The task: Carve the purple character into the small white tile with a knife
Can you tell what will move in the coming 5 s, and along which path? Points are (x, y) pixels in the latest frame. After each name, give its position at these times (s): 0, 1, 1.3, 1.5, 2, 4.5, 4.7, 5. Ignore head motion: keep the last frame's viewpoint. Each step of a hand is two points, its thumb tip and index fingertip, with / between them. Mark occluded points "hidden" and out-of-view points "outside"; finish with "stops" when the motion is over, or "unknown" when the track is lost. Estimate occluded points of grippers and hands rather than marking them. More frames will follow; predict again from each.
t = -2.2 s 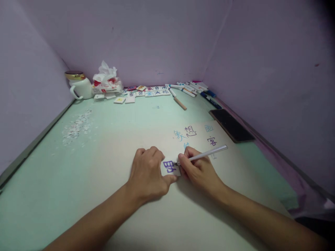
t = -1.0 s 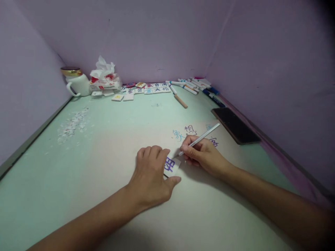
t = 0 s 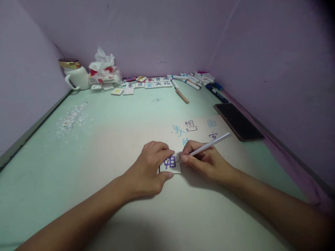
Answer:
small white tile with purple character: (170, 162) (168, 162) (152, 158) (151, 158) (151, 158) hidden (157, 147) (156, 145)
silver craft knife: (204, 148) (240, 121) (235, 121) (234, 120) (235, 119) (186, 135) stops
black smartphone: (237, 121) (233, 118) (232, 118) (231, 118) (231, 119) (237, 121) stops
left hand: (170, 172)/(175, 158) (163, 167)/(172, 154) (150, 164)/(155, 149) stops
right hand: (180, 156)/(184, 161) (228, 118)/(243, 115) (224, 121)/(241, 116) (223, 120)/(240, 114) (224, 120)/(238, 111) (167, 131)/(169, 129) (167, 128)/(167, 129) (169, 122)/(162, 129)

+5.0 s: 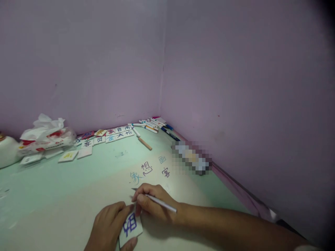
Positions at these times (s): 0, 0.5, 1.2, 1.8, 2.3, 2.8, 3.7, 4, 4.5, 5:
small white tile with purple character: (130, 225) (130, 226) (133, 225) (136, 224) stops
silver craft knife: (155, 200) (162, 193) (152, 188) (149, 188) (153, 185) (155, 194) (157, 201) (158, 203) (160, 204) (163, 202)
left hand: (131, 232)/(133, 209) (129, 232)/(132, 207) (136, 239)/(134, 212) (145, 236)/(133, 213) (147, 238)/(133, 211) (137, 240)/(138, 211) (141, 237)/(137, 215) (142, 237)/(135, 216) (142, 238)/(133, 217) (143, 238)/(132, 218)
right hand: (138, 197)/(133, 202) (146, 187)/(138, 202) (136, 200)/(146, 205) (132, 202)/(140, 204) (139, 196)/(147, 198) (141, 207)/(149, 211) (141, 219)/(146, 224) (142, 218)/(149, 224) (141, 216)/(153, 221) (141, 216)/(154, 223)

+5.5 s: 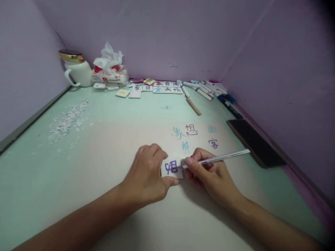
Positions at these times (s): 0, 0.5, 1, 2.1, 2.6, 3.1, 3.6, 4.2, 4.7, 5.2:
small white tile with purple character: (172, 167) (175, 162) (179, 157) (173, 162) (173, 160) (175, 165) (173, 165) (175, 169) (172, 167) (166, 165)
silver craft knife: (214, 160) (221, 166) (225, 169) (224, 188) (224, 181) (233, 186) (234, 155) (232, 152) (221, 165) (201, 152)
left hand: (175, 178)/(168, 161) (176, 169)/(172, 153) (173, 167)/(176, 157) (170, 169)/(171, 174) (166, 169)/(168, 173) (154, 149)/(149, 157) (175, 177)/(172, 155) (171, 179)/(176, 158) (171, 166)/(169, 151) (174, 181)/(168, 155)
right hand: (184, 158)/(194, 171) (188, 152)/(188, 151) (187, 159)/(196, 152) (178, 172)/(194, 165) (180, 167)/(197, 160) (184, 164)/(198, 168) (203, 145)/(192, 145) (203, 149)/(198, 161) (204, 158)/(195, 142) (201, 155)/(196, 149)

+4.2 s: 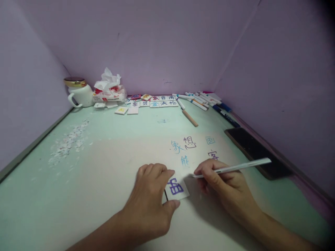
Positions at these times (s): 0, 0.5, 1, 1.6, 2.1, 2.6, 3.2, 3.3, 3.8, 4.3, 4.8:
small white tile with purple character: (175, 188) (171, 188) (166, 184) (166, 187) stops
silver craft knife: (229, 169) (220, 185) (200, 169) (191, 184) (191, 186) (192, 190) (191, 188) (191, 188) (191, 192) (191, 186) (191, 190)
left hand: (172, 199)/(176, 176) (169, 187)/(167, 169) (175, 203)/(167, 172) (172, 201)/(171, 176) (167, 197)/(172, 175) (167, 197)/(171, 176) (167, 197)/(171, 176) (167, 197)/(170, 176) (169, 198)/(170, 177) stops
right hand: (200, 167)/(197, 180) (202, 177)/(191, 160) (200, 172)/(195, 165) (193, 181)/(189, 184) (189, 186)/(186, 189) (190, 188)/(187, 192) (189, 185)/(186, 189) (188, 186)/(186, 190) (190, 189)/(187, 193) (189, 185)/(188, 190) (190, 188)/(187, 193)

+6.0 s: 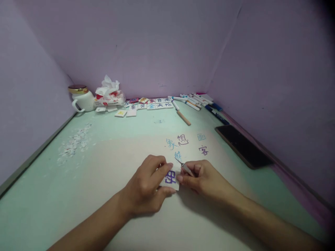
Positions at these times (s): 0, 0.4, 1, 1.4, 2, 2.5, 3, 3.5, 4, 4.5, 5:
small white tile with purple character: (170, 178) (169, 183) (166, 178) (166, 178) (167, 178) (167, 175) (168, 173) (166, 176) (164, 173) stops
silver craft knife: (188, 171) (194, 159) (193, 167) (196, 164) (205, 145) (198, 146) (196, 144) (199, 144) (201, 150) (198, 155) (195, 156)
left hand: (171, 183)/(177, 166) (169, 192)/(176, 172) (173, 193)/(170, 165) (166, 189)/(171, 167) (173, 179)/(168, 168) unknown
right hand: (176, 179)/(186, 183) (181, 170)/(180, 164) (186, 157)/(187, 156) (187, 153)/(184, 147) (189, 141)/(186, 145) (182, 145)/(181, 150) (182, 142)/(181, 148) (185, 142)/(183, 147) (187, 148)/(184, 156) (182, 160)/(183, 169) (178, 162)/(178, 168)

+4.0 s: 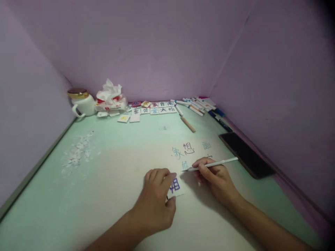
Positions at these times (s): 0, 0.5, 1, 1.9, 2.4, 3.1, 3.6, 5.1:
silver craft knife: (211, 165) (208, 169) (206, 171) (205, 176) (205, 177) (203, 174) (207, 179) (208, 179)
left hand: (167, 197)/(177, 175) (171, 191)/(173, 175) (170, 192)/(173, 176) (170, 192)/(174, 179) (170, 192)/(174, 179) (171, 192)/(173, 179) (172, 193)/(171, 179) (179, 199)/(171, 185)
right hand: (198, 162)/(193, 168) (193, 174)/(193, 182) (188, 176)/(188, 181) (185, 182)/(186, 187) (186, 181)/(187, 186) (186, 179)/(188, 186) (186, 177)/(193, 188) (188, 176)/(193, 190)

